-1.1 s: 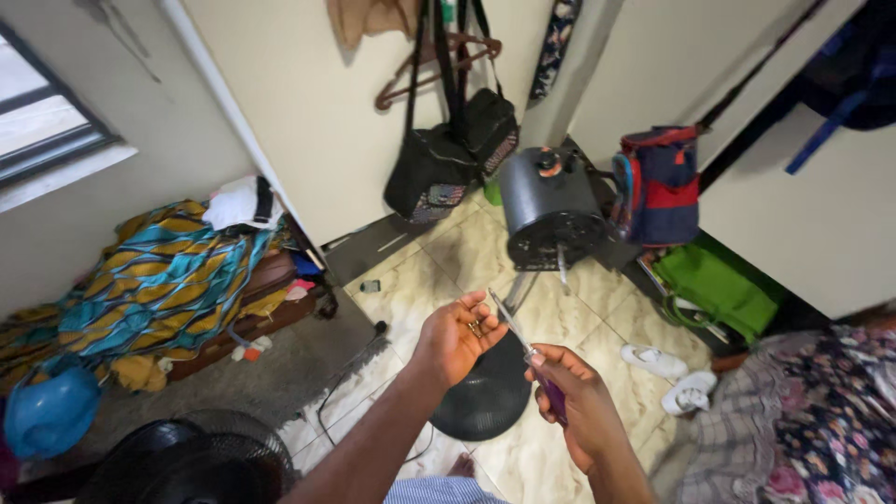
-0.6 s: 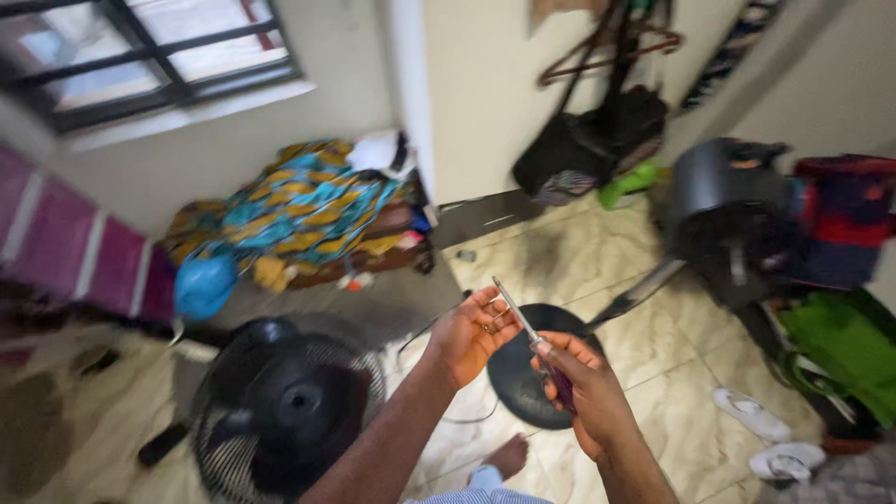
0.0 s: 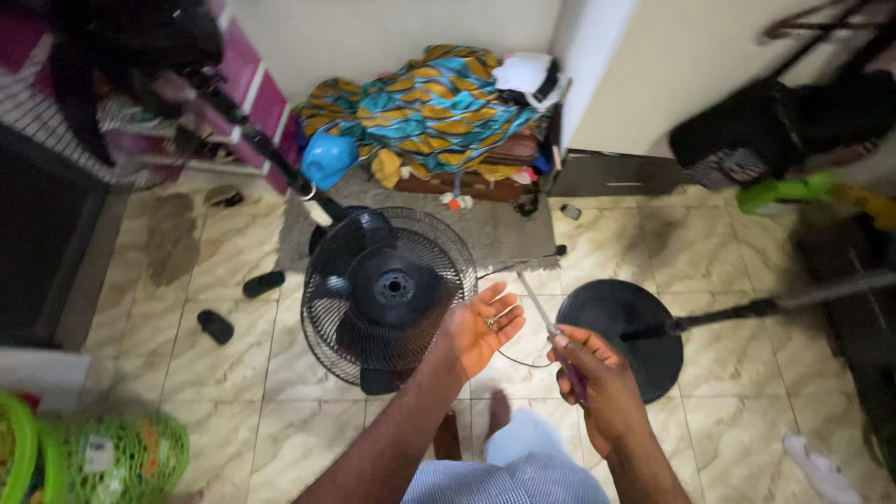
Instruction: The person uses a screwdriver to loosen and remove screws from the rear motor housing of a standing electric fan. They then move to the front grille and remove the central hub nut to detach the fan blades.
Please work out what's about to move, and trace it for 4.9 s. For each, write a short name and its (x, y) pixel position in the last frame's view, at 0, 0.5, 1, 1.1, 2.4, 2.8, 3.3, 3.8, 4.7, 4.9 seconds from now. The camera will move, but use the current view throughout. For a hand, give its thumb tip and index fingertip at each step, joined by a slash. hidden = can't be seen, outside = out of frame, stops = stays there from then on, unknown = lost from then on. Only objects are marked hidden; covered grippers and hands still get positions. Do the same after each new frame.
screwdriver with purple handle: (556, 336) (457, 315) (440, 286) (437, 283) (404, 308) (412, 297) (409, 302) (414, 301) stops
bunch of small metal screws: (491, 323) (410, 329) (388, 318) (385, 311) hidden hidden hidden hidden hidden hidden
left hand: (490, 301)/(502, 287) (402, 314)/(411, 304) (369, 302)/(383, 291) (365, 300)/(379, 288) (390, 302)/(394, 292) (389, 303)/(393, 291) (384, 301)/(392, 292) (380, 295)/(387, 291) stops
right hand: (563, 340)/(552, 335) (468, 320)/(465, 317) (448, 290)/(448, 292) (446, 289)/(446, 291) (403, 311)/(407, 310) (408, 301)/(412, 303) (406, 305)/(411, 303) (410, 303)/(414, 302) (408, 299)/(414, 298) (415, 302)/(422, 303)

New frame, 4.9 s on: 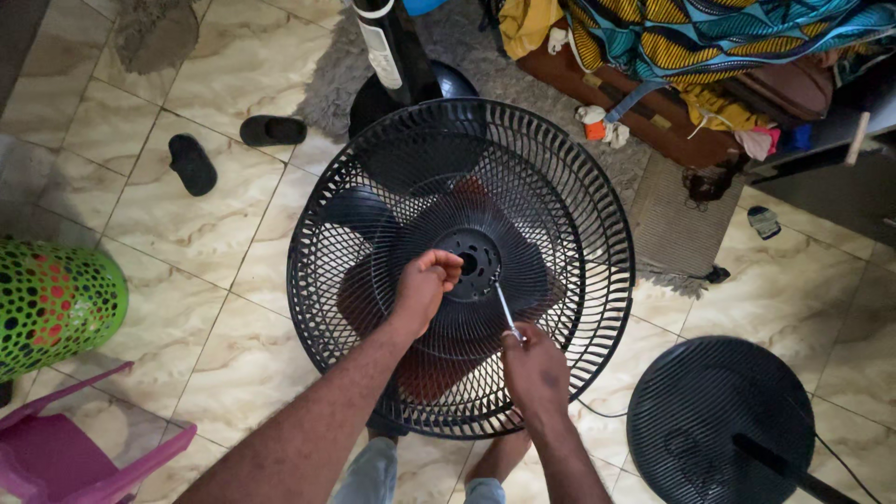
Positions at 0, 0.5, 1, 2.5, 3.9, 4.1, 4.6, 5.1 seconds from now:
screwdriver with purple handle: (514, 329) (494, 331) (504, 330) (476, 285) (501, 290) (477, 297) (447, 307) (463, 297)
bunch of small metal screws: hidden hidden hidden (425, 311) (429, 307) (444, 307) hidden hidden
single small metal screw: (496, 277) hidden hidden hidden (456, 291) hidden hidden hidden
left hand: (443, 276)/(459, 266) (457, 282)/(474, 275) (438, 262)/(454, 254) (414, 283)/(435, 280) (420, 278)/(443, 276) (427, 277)/(457, 274) (417, 293)/(445, 283) (428, 288)/(441, 273)
right hand: (510, 334)/(515, 331) (495, 341)/(490, 335) (500, 339)/(499, 331) (465, 293)/(469, 286) (479, 301)/(483, 298) (456, 312)/(458, 301) (434, 324)/(444, 316) (447, 319)/(451, 317)

